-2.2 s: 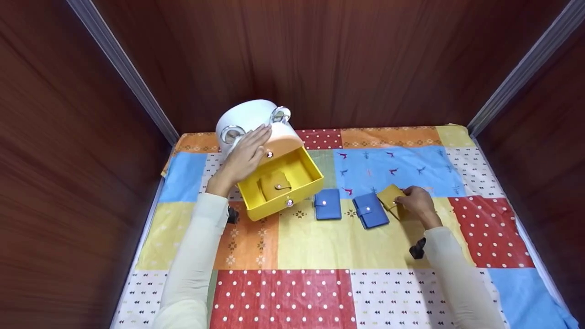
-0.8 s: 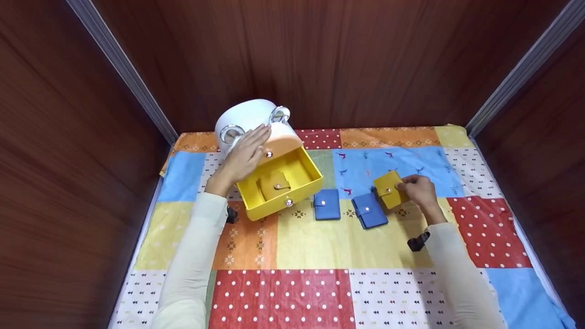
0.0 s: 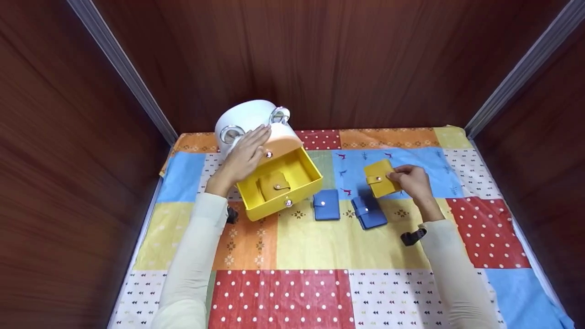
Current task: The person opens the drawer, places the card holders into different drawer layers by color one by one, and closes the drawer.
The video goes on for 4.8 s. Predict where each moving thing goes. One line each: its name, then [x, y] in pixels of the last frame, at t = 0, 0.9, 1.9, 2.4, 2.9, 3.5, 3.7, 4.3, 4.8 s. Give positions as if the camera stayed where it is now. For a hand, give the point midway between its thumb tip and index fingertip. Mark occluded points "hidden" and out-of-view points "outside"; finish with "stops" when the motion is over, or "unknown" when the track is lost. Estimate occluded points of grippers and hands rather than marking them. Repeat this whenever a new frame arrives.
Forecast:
yellow card holder: [382, 178] [368, 171] [343, 164] [329, 162] [314, 162] [303, 163] [300, 165] [292, 168] [288, 169]
right hand: [394, 170] [381, 161] [356, 155] [341, 153] [326, 154] [316, 155] [312, 156] [303, 162] [298, 162]

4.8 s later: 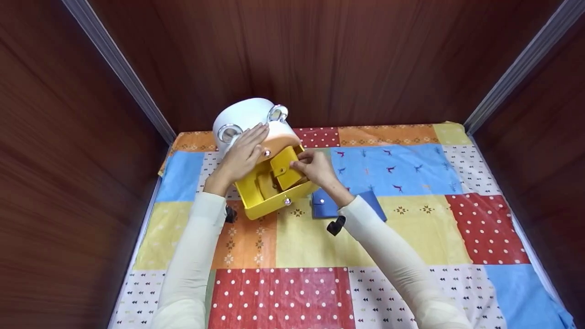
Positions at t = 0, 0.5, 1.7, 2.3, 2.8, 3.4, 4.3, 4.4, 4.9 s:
right hand: [297, 160] [300, 162] [304, 174] [300, 195] [293, 200] [291, 203] [290, 199] [290, 197] [286, 189]

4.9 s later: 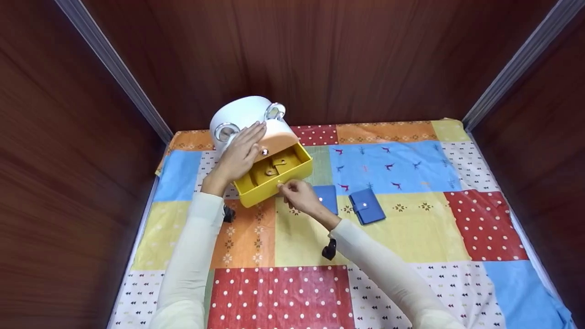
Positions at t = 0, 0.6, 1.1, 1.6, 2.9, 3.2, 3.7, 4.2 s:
yellow drawer: [272, 175] [268, 171] [266, 168] stops
right hand: [284, 188] [276, 178] [273, 173] [272, 169] [272, 170] [271, 167] [274, 164] [281, 173]

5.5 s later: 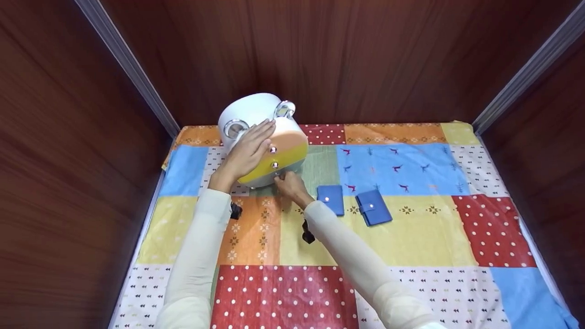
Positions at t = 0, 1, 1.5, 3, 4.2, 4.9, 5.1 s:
pale green drawer: [272, 177] [274, 176] [277, 179] [281, 186] stops
right hand: [282, 180] [283, 184] [287, 192] [293, 209] [297, 214] [323, 201] [330, 195]

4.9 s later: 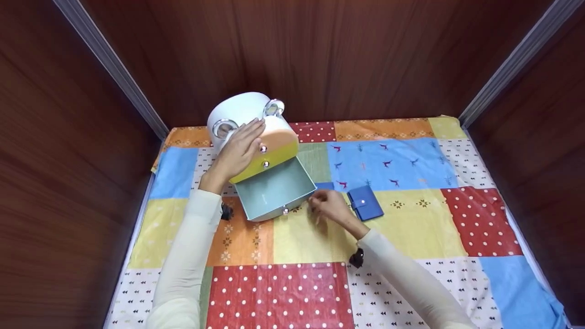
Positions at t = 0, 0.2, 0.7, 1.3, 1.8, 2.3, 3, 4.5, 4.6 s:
right hand: [315, 198] [322, 192] [341, 185] [365, 182] [380, 184] [382, 188] [376, 194] stops

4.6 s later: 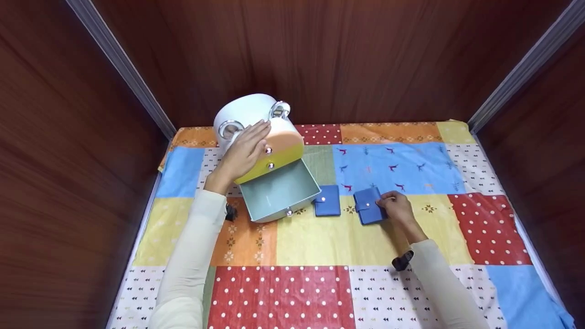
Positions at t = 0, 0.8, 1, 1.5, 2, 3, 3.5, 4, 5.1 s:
blue card holder: [370, 206] [365, 194] [363, 191] [355, 184] [345, 179] [325, 175] [315, 174] [303, 177] [283, 184]
right hand: [383, 197] [378, 185] [376, 181] [369, 174] [358, 170] [338, 165] [328, 165] [316, 167] [295, 174]

